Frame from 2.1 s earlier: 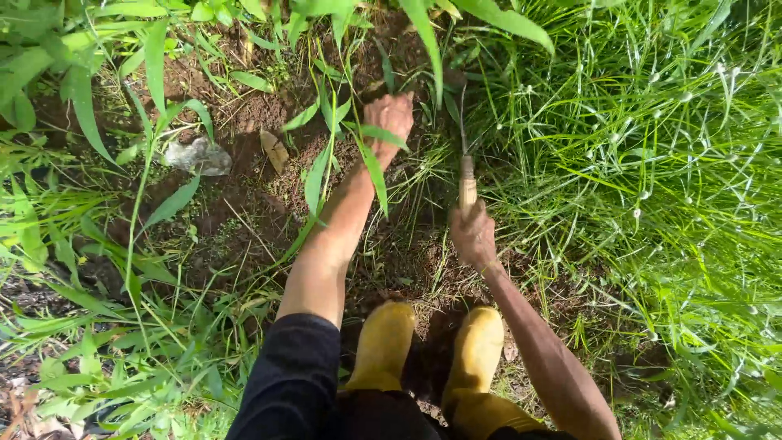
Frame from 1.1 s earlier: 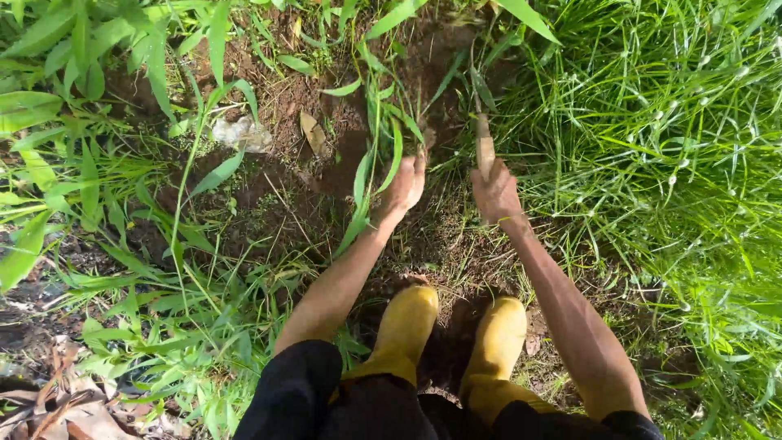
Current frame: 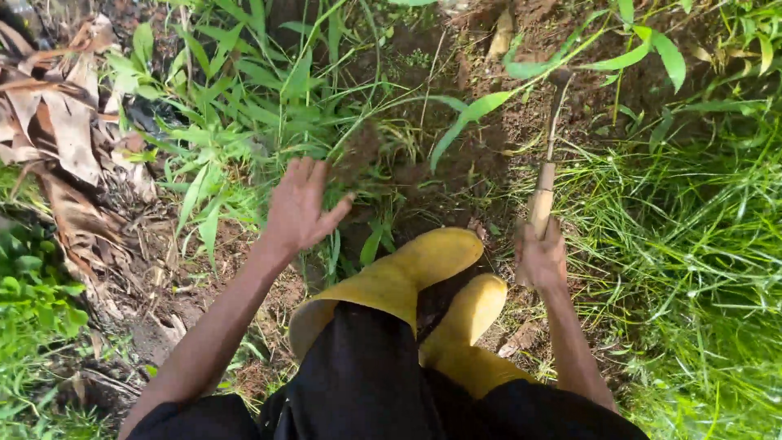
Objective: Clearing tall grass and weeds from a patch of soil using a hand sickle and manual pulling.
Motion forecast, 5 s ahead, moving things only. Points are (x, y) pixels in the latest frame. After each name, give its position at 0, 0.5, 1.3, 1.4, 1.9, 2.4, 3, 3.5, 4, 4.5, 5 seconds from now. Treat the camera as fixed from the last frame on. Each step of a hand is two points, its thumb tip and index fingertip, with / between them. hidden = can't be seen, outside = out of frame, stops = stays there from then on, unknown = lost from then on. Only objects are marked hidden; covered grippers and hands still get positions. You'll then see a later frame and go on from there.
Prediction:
hand sickle with wooden handle: (546, 175) (543, 181) (535, 178) (538, 179) (546, 196) (531, 200) (577, 219) (523, 279) (508, 301) (517, 439) outside
long-stemmed weed with root clump: (360, 144) (373, 131) (373, 131) (373, 131) (373, 131) (373, 131) (467, 139) (568, 165) (645, 208) outside outside
bundle of broad-leaved weeds: (263, 122) (263, 122) (263, 122) (263, 122) (282, 139) (294, 142) (340, 126) (415, 125) (460, 131) (526, 234) outside
left hand: (353, 197)/(329, 170) (335, 198)/(283, 148) (347, 221)/(289, 167) (357, 204)/(285, 120) (360, 202)/(302, 151) (365, 208)/(329, 169) (370, 192)/(370, 169) (448, 197)/(461, 151) (521, 222)/(548, 176) (626, 431)/(672, 373) outside
right hand: (524, 221)/(523, 220) (520, 229)/(517, 229) (514, 227)/(517, 222) (518, 229)/(523, 222) (522, 242)/(525, 239) (511, 245)/(513, 240) (546, 261)/(545, 253) (520, 318)/(512, 313) (502, 354)/(534, 350) outside outside

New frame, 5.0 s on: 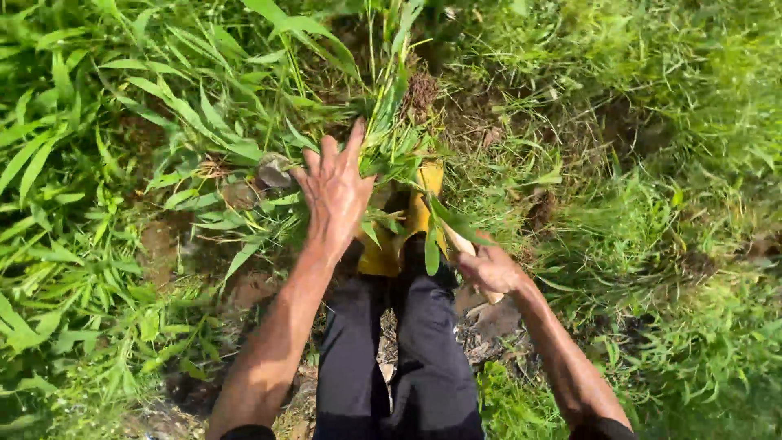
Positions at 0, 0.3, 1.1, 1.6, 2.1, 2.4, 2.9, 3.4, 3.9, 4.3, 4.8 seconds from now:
hand sickle with wooden handle: (442, 222) (519, 230) (594, 339) (602, 391) (636, 395) (653, 404) (598, 389) (623, 418) (531, 331) (501, 296) (516, 307)
long-stemmed weed with root clump: (418, 93) (577, 101) (728, 299) (688, 369) hidden hidden hidden hidden hidden hidden hidden
bundle of broad-leaved weeds: (312, 147) (422, 108) (587, 175) (587, 222) (611, 260) (622, 276) (565, 278) stops
bunch of thin cut grass: hidden hidden hidden hidden (610, 297) (610, 297) (610, 297) (610, 297) (610, 297) (553, 250) (547, 247)
left hand: (365, 178)/(357, 124) (503, 167)/(540, 107) (746, 295)/(775, 291) (721, 354)/(729, 367) (686, 358)/(694, 363) (712, 373)/(735, 396) (574, 361)/(576, 349) (527, 326)/(521, 304) (511, 228)/(503, 215) (508, 201)/(511, 177) (516, 213)/(528, 196)
right hand: (463, 265)/(454, 242) (523, 278)/(523, 265) (579, 367)/(565, 384) (584, 414)/(574, 402) (610, 408)/(611, 411) (638, 405)/(638, 406) (591, 393)/(583, 390) (591, 424)/(599, 426) (519, 349)/(517, 350) (486, 305)/(479, 307) (503, 316)/(498, 318)

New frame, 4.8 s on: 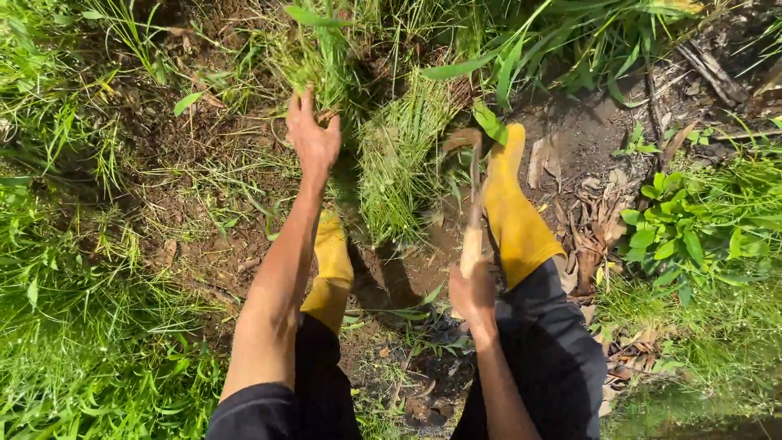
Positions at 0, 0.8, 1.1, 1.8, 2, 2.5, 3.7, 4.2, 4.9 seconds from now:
hand sickle with wooden handle: (474, 218) (473, 194) (641, 207) (723, 191) (642, 271) (335, 213) (243, 319) (209, 327) (234, 323)
bunch of thin cut grass: (373, 128) (449, 91) (651, 66) (534, 59) stops
small handful of weed sprigs: hidden hidden hidden hidden hidden hidden hidden (207, 369) (272, 338)
left hand: (334, 118)/(305, 89) (464, 148)/(450, 111) (634, 148)/(633, 88) (529, 99)/(525, 49) (401, 176)/(405, 141) (272, 266)/(276, 254) (268, 347)/(274, 332) (233, 376)/(230, 365) (281, 350)/(288, 342)
right hand: (449, 266)/(466, 257) (458, 260)/(463, 236) (586, 287)/(583, 268) (646, 255)/(673, 245) (571, 321)/(602, 306) (331, 273)/(360, 267) (268, 363)/(285, 334) (239, 356)/(250, 348) (260, 346)/(267, 338)

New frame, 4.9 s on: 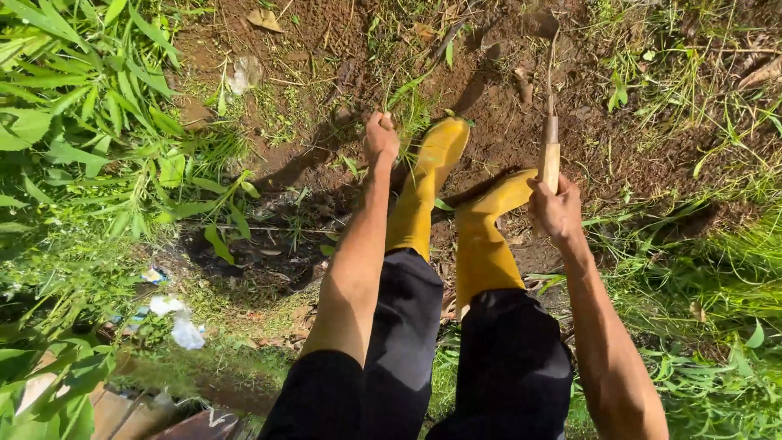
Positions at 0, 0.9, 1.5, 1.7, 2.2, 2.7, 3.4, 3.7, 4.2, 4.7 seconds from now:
hand sickle with wooden handle: (551, 130) (521, 121) (578, 170) (642, 242) (637, 384) (677, 399) outside (649, 223) (557, 28) outside
small handful of weed sprigs: (403, 104) (422, 110) (487, 162) (676, 226) outside hidden hidden hidden hidden hidden
left hand: (383, 119)/(388, 122) (418, 127)/(407, 129) (467, 173)/(443, 161) (636, 244)/(601, 210) outside outside (500, 277)/(494, 253) (456, 274)/(456, 257) (386, 196)/(394, 172) (578, 63)/(565, 56)
right hand: (532, 179)/(533, 182) (515, 173)/(521, 165) (558, 226)/(554, 219) (604, 278)/(596, 269) (616, 399)/(601, 385) (650, 412)/(624, 395) (728, 346)/(709, 346) (632, 296)/(637, 277) (574, 147)/(584, 149) outside

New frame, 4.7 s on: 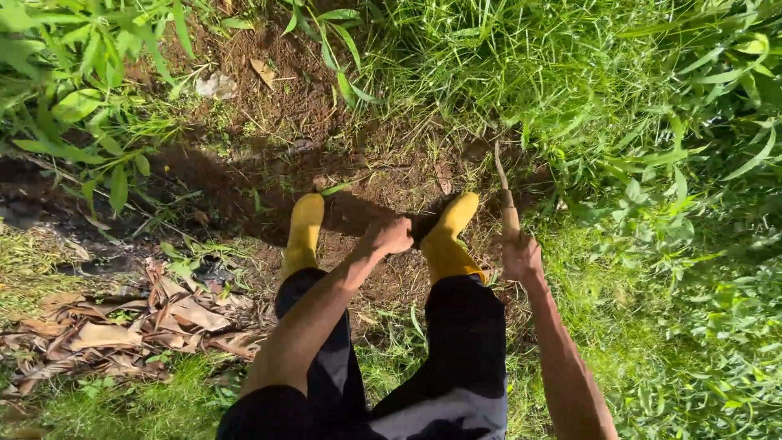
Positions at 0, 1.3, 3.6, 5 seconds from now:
hand sickle with wooden handle: (507, 199) (575, 143) (578, 174) (540, 140)
left hand: (411, 242)/(408, 234) (502, 104)/(512, 106) (429, 80)/(435, 67) (432, 105)/(431, 81)
right hand: (503, 239)/(497, 247) (568, 183)/(565, 189) (580, 202)/(578, 222) (544, 167)/(551, 180)

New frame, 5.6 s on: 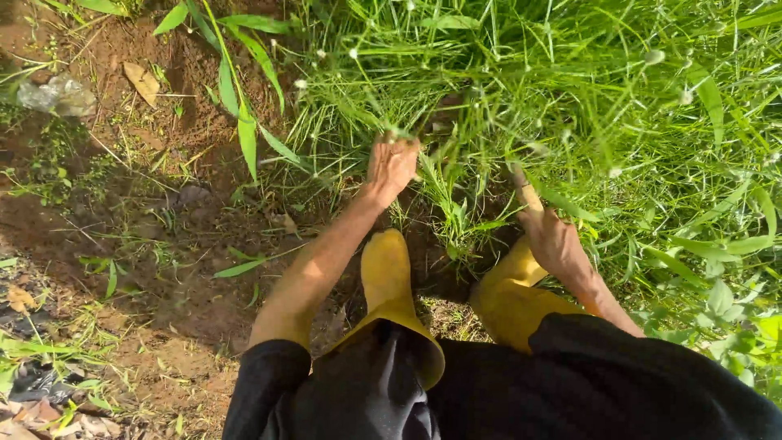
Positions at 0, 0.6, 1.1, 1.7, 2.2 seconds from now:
hand sickle with wooden handle: (522, 183) (517, 197) (507, 196) (511, 206) (560, 213)
tuft of thin grass with white flower heads: (391, 128) (401, 136) (397, 139) (393, 168) (395, 167)
left hand: (410, 148)/(417, 144) (414, 163)/(412, 166) (421, 168)/(416, 170) (424, 202)/(422, 199) (426, 194)/(424, 192)
right hand: (533, 230)/(528, 215) (529, 236)/(530, 232) (535, 242)/(530, 230) (547, 238)/(532, 226) (574, 242)/(559, 220)

